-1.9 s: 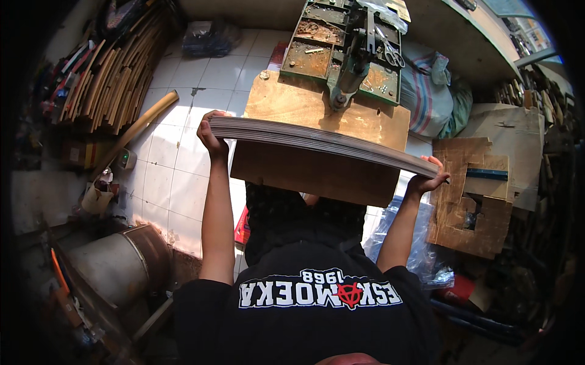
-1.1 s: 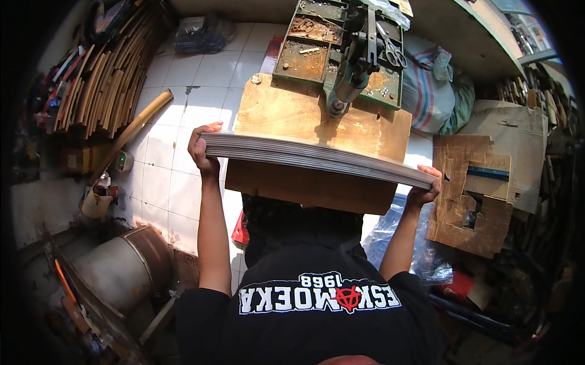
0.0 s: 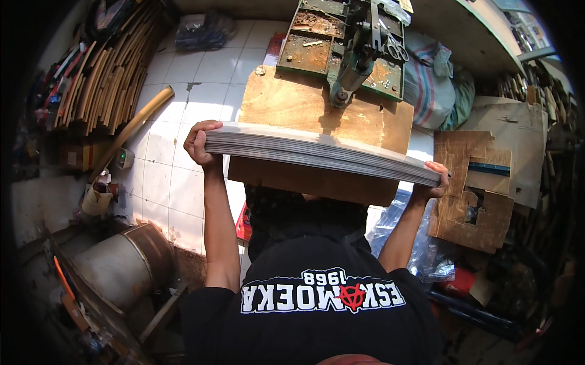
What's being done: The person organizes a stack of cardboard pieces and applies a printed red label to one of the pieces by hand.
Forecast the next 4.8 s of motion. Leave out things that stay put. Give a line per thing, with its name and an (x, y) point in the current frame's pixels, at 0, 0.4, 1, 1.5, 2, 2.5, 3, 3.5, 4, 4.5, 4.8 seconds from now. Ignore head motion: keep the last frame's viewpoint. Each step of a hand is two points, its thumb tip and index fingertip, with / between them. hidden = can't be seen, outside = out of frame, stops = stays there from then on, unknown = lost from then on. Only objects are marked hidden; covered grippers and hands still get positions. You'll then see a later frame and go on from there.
stack of red printed cardboard strips: (324, 151) (315, 219) (319, 225) (317, 243) (318, 206) (315, 183) (309, 181) (303, 181) (305, 177) stops
left hand: (201, 134)/(213, 127) (173, 224)/(182, 211) (185, 231)/(194, 217) (183, 262)/(192, 244) (200, 196)/(210, 183) (206, 160)/(216, 153) (207, 158)/(218, 152) stops
right hand: (444, 175)/(433, 169) (457, 242)/(448, 233) (465, 254)/(456, 246) (477, 274)/(471, 266) (462, 239)/(454, 229) (440, 210)/(430, 202) (463, 198)/(454, 176) (255, 152)/(258, 159) (307, 132)/(305, 132) (354, 144)/(351, 147) (336, 143)/(332, 146)

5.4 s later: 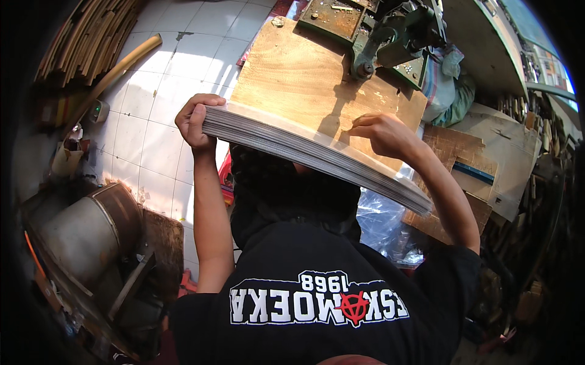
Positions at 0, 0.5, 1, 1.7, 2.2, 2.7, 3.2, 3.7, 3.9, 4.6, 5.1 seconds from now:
stack of red printed cardboard strips: (317, 151) (319, 149) (323, 152) (323, 156) (331, 158) (340, 157) (336, 158) (338, 157) (338, 157) (339, 117) (332, 117)
left hand: (200, 107)/(216, 101) (198, 106)/(213, 99) (198, 105)/(214, 98) (192, 107)/(208, 100) (195, 109)/(209, 104) (195, 103)/(210, 101) (189, 104)/(208, 98) (178, 121)/(206, 94) (177, 117)/(207, 98) (227, 29)/(220, 66) (237, 36)/(224, 63)
right hand: (370, 135)/(353, 134) (376, 129)/(352, 122) (404, 162)/(389, 161) (402, 154)/(383, 144) (449, 200)/(432, 179) (432, 206)/(421, 185) (427, 199)/(416, 188) (433, 208)/(417, 188) (434, 208)/(417, 188) (442, 145)/(419, 153) (432, 138)/(415, 150)

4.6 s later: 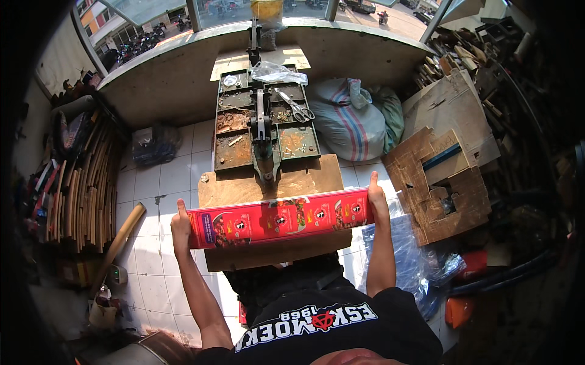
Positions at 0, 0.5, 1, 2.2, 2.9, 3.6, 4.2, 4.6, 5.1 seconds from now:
left hand: (179, 200)/(189, 224) (189, 200)/(192, 221) (189, 203)/(198, 221) (188, 199)/(188, 212) stops
right hand: (375, 174)/(364, 195) (365, 176)/(365, 195) (366, 176)/(361, 197) (364, 174)/(367, 187) (363, 175)/(363, 189) (365, 176)/(361, 192) (367, 173)/(370, 188) (364, 169)/(368, 184) (363, 167)/(369, 183)

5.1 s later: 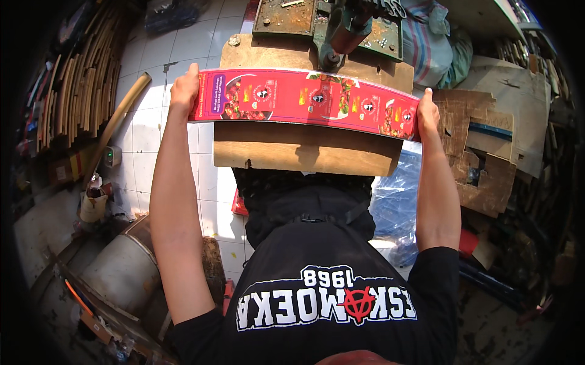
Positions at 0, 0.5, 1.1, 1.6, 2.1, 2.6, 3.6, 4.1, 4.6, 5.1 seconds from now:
stack of red printed cardboard strips: (309, 98) (309, 100) (307, 108) (311, 97) (307, 102) (307, 111) (305, 123) stops
left hand: (193, 66)/(197, 82) (195, 67)/(202, 88) (195, 74)/(204, 95) (195, 64)/(198, 82) (197, 70)/(198, 86) (197, 74)/(199, 100) (312, 17)/outside outside outside (473, 267)/(495, 250)
right hand: (430, 89)/(426, 108) (430, 90)/(421, 108) (427, 97)/(416, 113) (433, 88)/(419, 105) (429, 93)/(417, 110) (426, 100)/(413, 112) (409, 73)/(411, 74) (332, 98)/(331, 88) (347, 124)/(343, 118) (402, 98)/(396, 91)

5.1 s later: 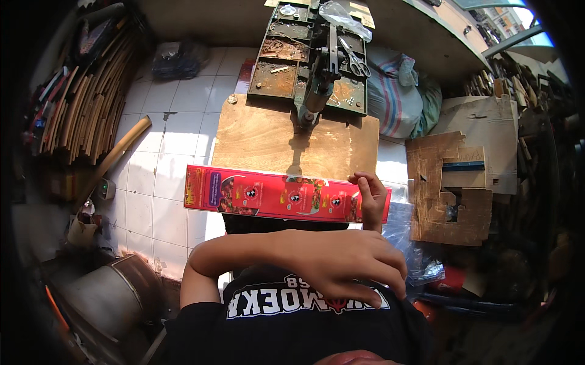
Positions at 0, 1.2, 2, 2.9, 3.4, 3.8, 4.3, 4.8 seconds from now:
small metal pin: hidden (343, 108) (302, 193) (324, 188) hidden hidden hidden hidden
left hand: (377, 304)/(396, 295) (293, 214)/(297, 204) (299, 206)/(297, 189) (275, 201)/(268, 181) (196, 183)/(183, 174) (197, 183)/(184, 173) (197, 185)/(184, 176) (200, 187)/(188, 177)
right hand: (360, 179)/(356, 173) (344, 108)/(344, 105) (304, 198)/(303, 187) (333, 184)/(330, 179) (407, 199)/(407, 194) (393, 208)/(391, 205) (392, 200)/(393, 197) (390, 198)/(391, 196)

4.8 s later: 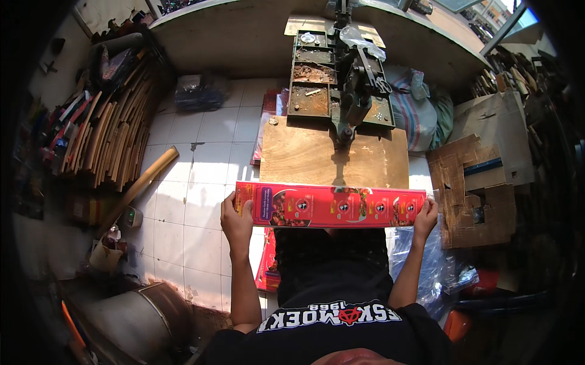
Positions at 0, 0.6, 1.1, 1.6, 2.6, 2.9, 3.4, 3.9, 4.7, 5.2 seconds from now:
single red printed cardboard strip: hidden (334, 203) (351, 222) (366, 212) (351, 197) (352, 198) stops
small metal pin: hidden hidden hidden (367, 166) hidden hidden hidden hidden hidden (357, 152)
left hand: (248, 201)/(235, 193) (239, 196)/(228, 187) (289, 201)/(277, 172) (336, 177)/(339, 158) (337, 177)/(338, 158) (336, 176)/(338, 155) (336, 175)/(336, 155) stops
right hand: (427, 201)/(427, 200) (430, 200)/(429, 199) (448, 233)/(446, 232) (363, 175)/(362, 171) (351, 163)/(353, 165) (349, 163)/(351, 165) (346, 162)/(348, 163) (347, 161)/(348, 164) (347, 159)/(349, 162) (353, 157)/(353, 160)

